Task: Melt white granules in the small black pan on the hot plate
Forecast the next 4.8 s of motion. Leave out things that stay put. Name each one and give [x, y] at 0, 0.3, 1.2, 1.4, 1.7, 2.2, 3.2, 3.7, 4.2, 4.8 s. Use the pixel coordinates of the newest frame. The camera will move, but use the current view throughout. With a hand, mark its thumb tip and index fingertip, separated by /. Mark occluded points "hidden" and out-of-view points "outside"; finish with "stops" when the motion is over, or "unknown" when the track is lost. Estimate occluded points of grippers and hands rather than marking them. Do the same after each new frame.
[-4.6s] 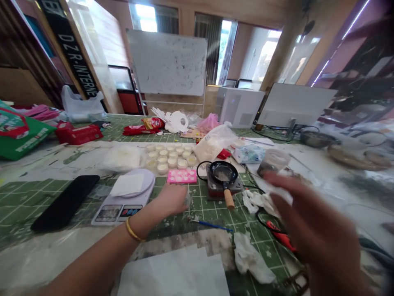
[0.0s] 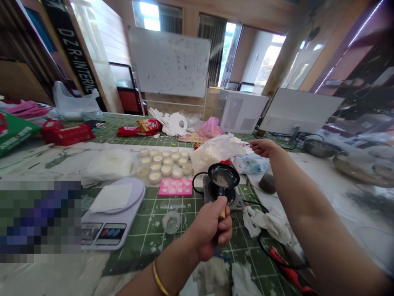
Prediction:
small black pan with wooden handle: [223, 177] [224, 171] [97, 212] [79, 211] [78, 207] [83, 208] [89, 204] stops
white plastic scoop: [238, 141] [219, 149] [113, 192] [96, 189] [98, 181] [107, 157] hidden hidden hidden [125, 170]
left hand: [225, 196]/[228, 212] [224, 188]/[226, 202] [89, 244]/[80, 275] [71, 241]/[63, 270] [71, 235]/[68, 257] [78, 231]/[74, 252] [80, 230]/[84, 242] stops

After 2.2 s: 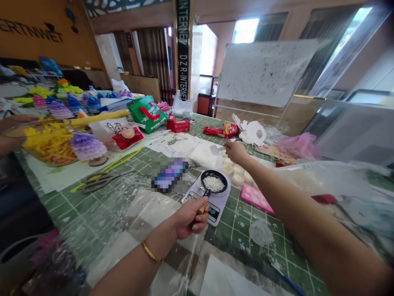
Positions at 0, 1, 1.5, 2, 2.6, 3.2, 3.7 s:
white plastic scoop: [215, 149] hidden hidden hidden [216, 162] [208, 151] [217, 166]
right hand: [226, 149]/[223, 147] [206, 150]/[209, 149] unknown

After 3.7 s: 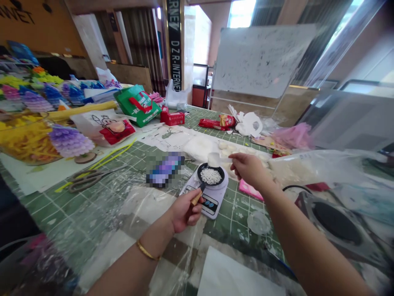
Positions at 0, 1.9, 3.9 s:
white plastic scoop: [214, 159] hidden [382, 169]
black smartphone: [165, 169] [165, 169] [171, 152]
left hand: [200, 190]/[202, 201] [175, 171]/[177, 183] [177, 159]/[155, 145]

